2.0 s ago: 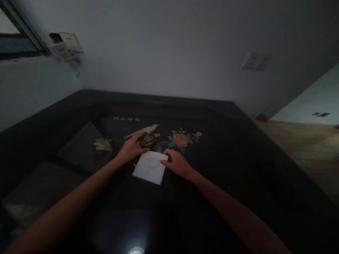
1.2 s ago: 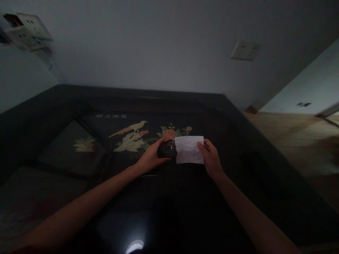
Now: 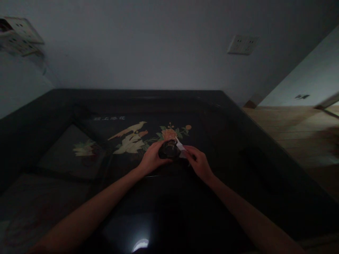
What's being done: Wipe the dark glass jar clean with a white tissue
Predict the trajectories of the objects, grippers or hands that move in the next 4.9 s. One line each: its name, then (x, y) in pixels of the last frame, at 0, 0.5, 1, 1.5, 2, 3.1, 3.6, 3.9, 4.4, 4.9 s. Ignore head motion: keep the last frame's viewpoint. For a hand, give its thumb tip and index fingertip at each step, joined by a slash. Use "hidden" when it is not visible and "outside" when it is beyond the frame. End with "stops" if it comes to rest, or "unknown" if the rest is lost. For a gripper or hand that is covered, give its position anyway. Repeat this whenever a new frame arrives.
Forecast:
dark glass jar: (169, 150) (171, 142) (167, 145) (166, 147) (168, 145) (174, 148) (173, 146) (174, 147) stops
white tissue: (181, 147) (183, 155) (192, 144) (173, 149) (174, 152) (168, 162) (176, 158) (179, 161) (176, 158) (175, 160)
left hand: (172, 161)/(169, 142) (171, 147)/(171, 135) (159, 140)/(167, 138) (161, 141)/(170, 141) (163, 141)/(172, 143) (167, 145)/(174, 143) (166, 144)/(172, 142) (169, 145)/(173, 142) stops
right hand: (185, 152)/(180, 149) (185, 153)/(180, 148) (199, 141)/(197, 147) (175, 157)/(169, 153) (163, 175)/(166, 154) (172, 167)/(164, 156) (180, 160)/(172, 150) (176, 164)/(168, 156) (175, 164)/(169, 154) (174, 167)/(167, 158)

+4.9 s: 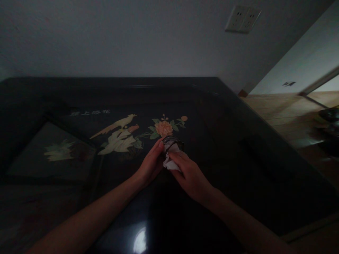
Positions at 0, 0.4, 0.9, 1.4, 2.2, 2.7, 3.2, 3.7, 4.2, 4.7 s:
white tissue: (172, 157) (184, 153) (172, 161) (178, 156) (170, 162) (171, 162) (170, 164) (177, 158) (169, 162) (180, 155)
right hand: (171, 166)/(163, 156) (176, 162)/(168, 153) (173, 168)/(165, 153) (177, 161)/(166, 156) (173, 171)/(162, 155) (174, 169)/(162, 156) (174, 170)/(162, 157) (176, 166)/(166, 156) (169, 172)/(161, 154) (176, 164)/(168, 153)

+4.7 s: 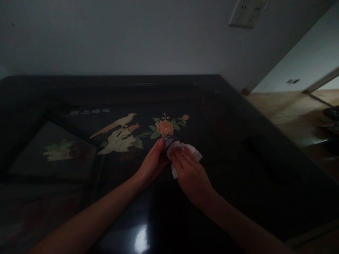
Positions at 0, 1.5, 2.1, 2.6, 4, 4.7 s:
dark glass jar: (172, 144) (154, 134) (154, 137) stops
white tissue: (182, 155) (147, 145) (165, 146) (147, 148) (160, 148) (150, 150)
left hand: (164, 141)/(171, 139) (138, 132)/(155, 132) (144, 133)/(159, 132) (139, 131)/(155, 132) (145, 134)/(159, 134) (145, 136)/(156, 135)
right hand: (177, 165)/(169, 154) (147, 153)/(139, 148) (158, 156)/(157, 155) (148, 154)/(141, 148) (157, 154)/(153, 153) (152, 156)/(145, 149)

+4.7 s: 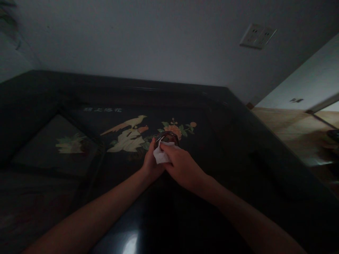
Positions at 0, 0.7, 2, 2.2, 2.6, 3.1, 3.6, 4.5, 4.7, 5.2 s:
white tissue: (162, 152) (164, 153) (163, 151) (163, 155) (169, 152) (162, 153) (172, 151) (171, 154) (169, 154) (162, 150)
right hand: (164, 158)/(157, 150) (168, 158)/(158, 151) (162, 156)/(158, 151) (166, 156)/(159, 152) (169, 158)/(163, 155) (162, 158)/(157, 149) (169, 158)/(165, 155) (171, 157)/(165, 154) (171, 158)/(164, 157) (165, 156)/(158, 152)

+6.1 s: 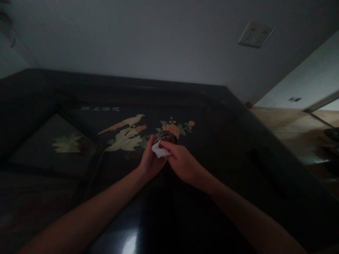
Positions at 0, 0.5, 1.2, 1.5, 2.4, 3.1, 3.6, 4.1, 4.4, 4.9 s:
dark glass jar: (165, 139) (165, 139) (165, 139) (164, 138) (165, 138) (165, 138) (173, 142) (172, 138) (170, 139) (165, 137)
white tissue: (160, 149) (160, 155) (159, 153) (158, 150) (160, 147) (168, 151) (178, 138) (176, 138) (169, 144) (169, 148)
left hand: (155, 137)/(167, 136) (156, 137)/(168, 137) (155, 136)/(167, 137) (153, 137)/(166, 136) (155, 137)/(165, 135) (157, 136)/(169, 136) (179, 153)/(176, 136) (171, 141)/(172, 137) (160, 134)/(174, 136) (156, 133)/(171, 135)
right hand: (167, 155)/(154, 152) (164, 156)/(156, 150) (166, 156)/(155, 152) (162, 157)/(154, 148) (165, 150)/(153, 147) (169, 154)/(162, 153) (179, 139)/(172, 142) (178, 141)/(170, 144) (175, 150)/(163, 150) (169, 156)/(163, 150)

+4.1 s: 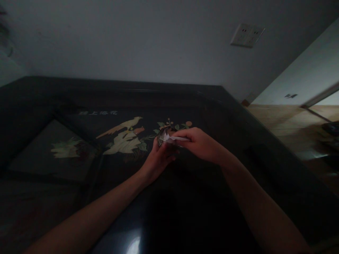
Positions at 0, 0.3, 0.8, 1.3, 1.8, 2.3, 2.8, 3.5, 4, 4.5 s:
white tissue: (172, 139) (165, 145) (165, 149) (167, 149) (158, 147) (164, 153) (158, 151) (164, 153) (157, 151) (160, 151)
left hand: (167, 142)/(169, 138) (156, 135)/(170, 136) (153, 135)/(167, 136) stops
right hand: (174, 141)/(167, 145) (172, 151)/(160, 151) (165, 156)/(160, 151) (164, 154)/(162, 151) (162, 150)/(152, 147) (164, 155)/(160, 152) (164, 153)/(154, 152) (163, 155)/(159, 153) (164, 152)/(154, 151) (163, 154)/(157, 153)

